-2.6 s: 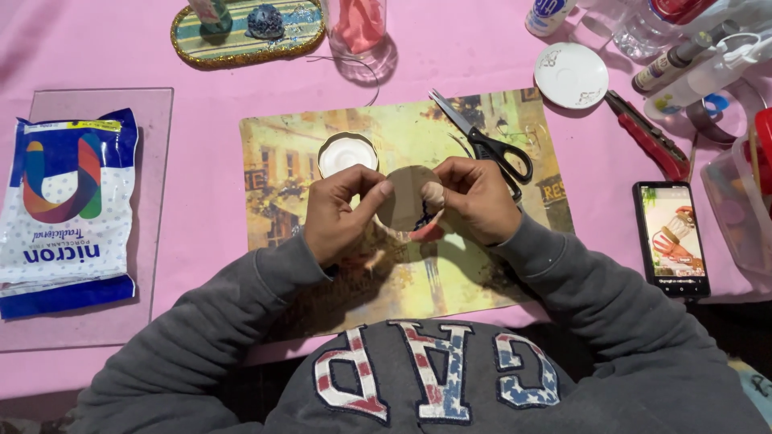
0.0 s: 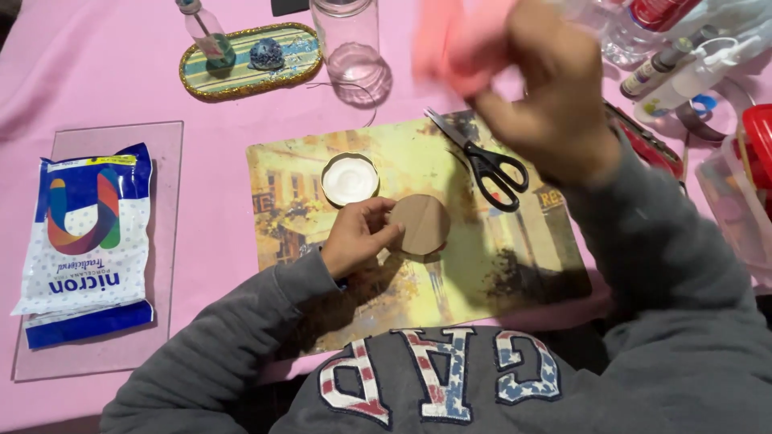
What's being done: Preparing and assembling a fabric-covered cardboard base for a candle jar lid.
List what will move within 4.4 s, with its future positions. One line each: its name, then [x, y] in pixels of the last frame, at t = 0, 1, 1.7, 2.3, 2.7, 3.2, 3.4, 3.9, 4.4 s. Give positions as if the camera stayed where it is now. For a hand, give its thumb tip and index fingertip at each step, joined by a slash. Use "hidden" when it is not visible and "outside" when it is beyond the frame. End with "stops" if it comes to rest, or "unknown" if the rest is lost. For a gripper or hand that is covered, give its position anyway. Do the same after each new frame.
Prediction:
round cardboard disc: [419, 224] hidden hidden [415, 219] [415, 219] [415, 219] [415, 219] [401, 215] [411, 173]
pink fabric piece: [464, 42] [439, 246] [418, 208] [433, 158] [427, 243] [428, 256] [427, 255] [427, 252] [427, 244]
left hand: [400, 223]/[399, 205] [425, 235]/[429, 212] [408, 209]/[401, 159] [410, 184]/[418, 170] [383, 283]/[400, 264] [416, 289]/[416, 242] [423, 291]/[421, 238] [428, 307]/[440, 261] [429, 305]/[443, 259]
right hand: [480, 107]/[494, 109] [437, 209]/[441, 154] [459, 190]/[453, 199] [467, 166]/[462, 170] [473, 271]/[463, 268] [461, 238]/[467, 228] [441, 214]/[451, 205] [415, 217]/[416, 207] [428, 157]/[431, 148]

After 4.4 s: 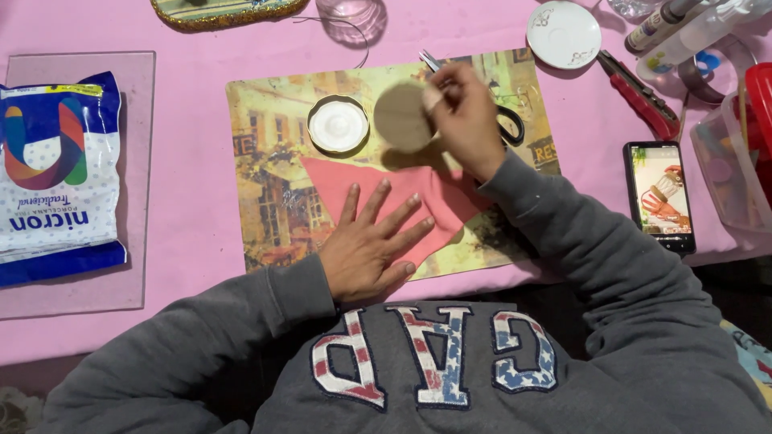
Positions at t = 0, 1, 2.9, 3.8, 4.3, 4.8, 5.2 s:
round cardboard disc: [405, 116] [402, 181] [370, 141] [391, 155] [398, 167] [414, 182] [409, 171]
pink fabric piece: [416, 203] [411, 219] [416, 232] stops
clear glue bottle with blue label: [684, 45] [684, 45] [662, 18] [666, 22] [560, 73] [549, 123] [560, 121]
left hand: [414, 267]/[431, 219] [399, 261]/[368, 172] [331, 117]/[397, 112] [352, 141]/[413, 129] [357, 143]/[423, 135] [382, 163]/[433, 146] [389, 163]/[422, 132]
right hand: [422, 105]/[426, 94] [411, 163]/[407, 149] [658, 31]/outside [766, 72]/outside [702, 83]/[508, 45] [740, 95]/[489, 124] [704, 94]/[508, 118]

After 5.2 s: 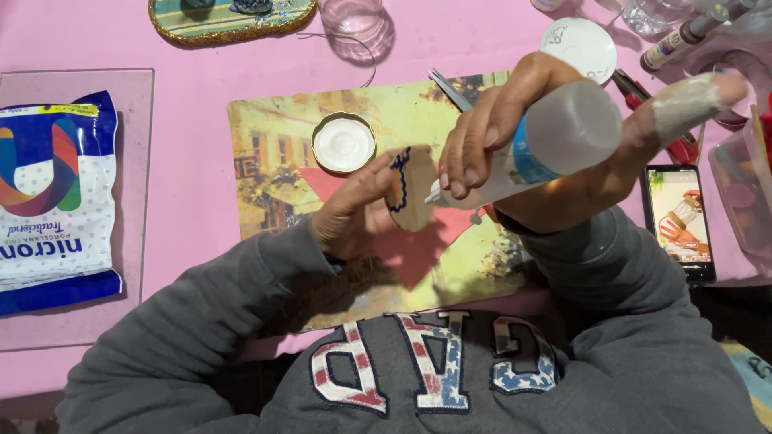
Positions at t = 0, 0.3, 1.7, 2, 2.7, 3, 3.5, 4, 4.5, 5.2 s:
round cardboard disc: [411, 188] [383, 163] [383, 190] [387, 218] [399, 211] [412, 217] [415, 229] [407, 229] [409, 206] [397, 193]
clear glue bottle with blue label: [531, 151] [551, 141] [512, 161] [496, 158] [505, 158] [500, 170] [496, 198] [483, 213] [511, 157] [511, 156]
left hand: [393, 179]/[423, 150] [414, 192]/[393, 121] [354, 160]/[411, 201] [385, 175]/[425, 202] [380, 164]/[437, 199] [388, 167]/[448, 194] [390, 172]/[452, 187] [387, 176]/[455, 198] [373, 167]/[436, 172] [355, 154]/[421, 155]
right hand: [655, 126]/[498, 142] [703, 114]/[520, 133] [684, 121]/[463, 158] [645, 121]/[450, 146] [651, 125]/[471, 151] [622, 136]/[469, 171] [618, 199]/[467, 200] [630, 200]/[454, 216] [656, 147]/[478, 152] [657, 141]/[475, 152]

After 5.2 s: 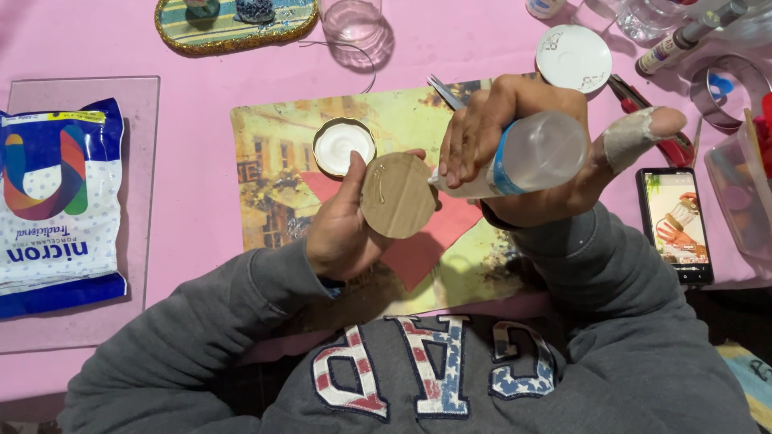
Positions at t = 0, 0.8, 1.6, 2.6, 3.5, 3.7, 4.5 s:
round cardboard disc: [398, 195] [396, 188] [394, 185] [402, 197] [416, 217] [407, 205] [391, 182]
clear glue bottle with blue label: [513, 162] [495, 188] [474, 202] [485, 187] [501, 168] [510, 153] [486, 195]
left hand: [355, 156]/[422, 157] [355, 151]/[419, 144] [358, 154]/[413, 144] [370, 162]/[435, 159] [386, 178]/[442, 184] [372, 172]/[426, 167] [357, 148]/[414, 141]
right hand: [662, 148]/[476, 156] [612, 186]/[458, 191] [615, 186]/[445, 200] [631, 171]/[451, 191] [663, 148]/[483, 145] [664, 149]/[484, 141] [628, 182]/[455, 195]

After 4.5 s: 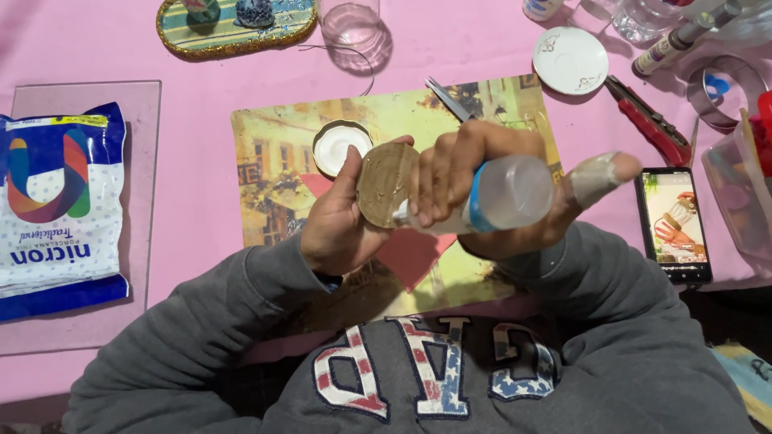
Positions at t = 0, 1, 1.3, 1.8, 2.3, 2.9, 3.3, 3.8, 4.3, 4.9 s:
round cardboard disc: [390, 184] [401, 200] [393, 186] [385, 177] [384, 178] [394, 179] [396, 180] [395, 178] [396, 176] [409, 205]
pink fabric piece: [415, 248] [415, 248] [415, 248] [415, 248] [415, 248] [415, 248] [415, 248] [415, 248] [415, 248] [428, 228]
clear glue bottle with blue label: [482, 198] [480, 178] [513, 82] [490, 180] [687, 60] [752, 55] [750, 48] [752, 50] [709, 82] [709, 82]
left hand: [355, 151]/[412, 143] [369, 163]/[425, 158] [353, 151]/[411, 147] [348, 142]/[402, 143] [350, 147]/[403, 148] [366, 148]/[410, 153] [373, 148]/[413, 154] [371, 146]/[407, 150] [373, 146]/[409, 148] [431, 223]/[414, 152]
right hand: [623, 183]/[451, 197] [606, 186]/[456, 166] [597, 24]/[512, 32] [501, 188]/[467, 156] [685, 58]/[702, 54] [675, 95]/[689, 82] [659, 98]/[681, 85] [676, 89]/[688, 94] [560, 164]/[524, 143] [448, 181]/[460, 170]

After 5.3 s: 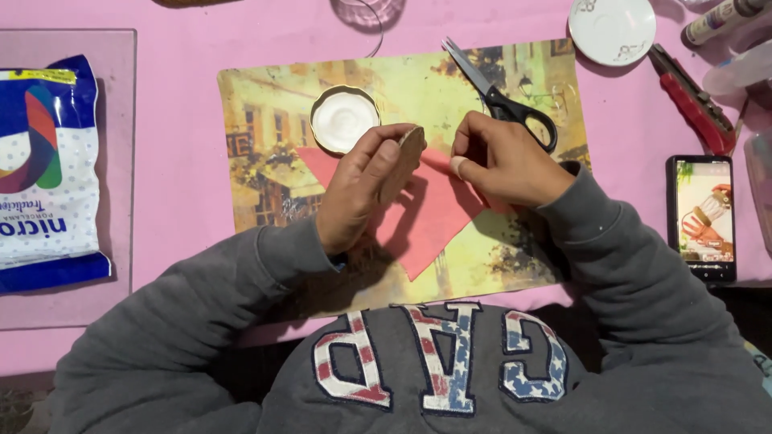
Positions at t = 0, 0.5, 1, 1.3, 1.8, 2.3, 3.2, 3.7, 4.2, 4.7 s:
round cardboard disc: [402, 165] [397, 164] [407, 176] [423, 197] [426, 200] [411, 175] [426, 199] [427, 199] [412, 187] [419, 198]
pink fabric piece: [428, 205] [425, 204] [437, 196] [456, 200] [462, 191] [447, 178] [460, 189] [459, 187] [456, 153] [456, 153]
left hand: [393, 148]/[416, 126] [391, 137]/[405, 129] [420, 168]/[416, 136] [445, 215]/[431, 155] [445, 221]/[437, 158] [427, 181]/[412, 130] [449, 239]/[444, 159] [446, 243]/[441, 159] [449, 286]/[443, 203] [417, 225]/[418, 167]
right hand: [458, 167]/[457, 150] [453, 171]/[459, 161] [471, 156]/[461, 151] [472, 160]/[454, 145] [487, 148]/[467, 130] [455, 255]/[439, 247] [472, 163]/[469, 156] [470, 162]/[468, 153] [442, 228]/[422, 166] [427, 273]/[420, 178]

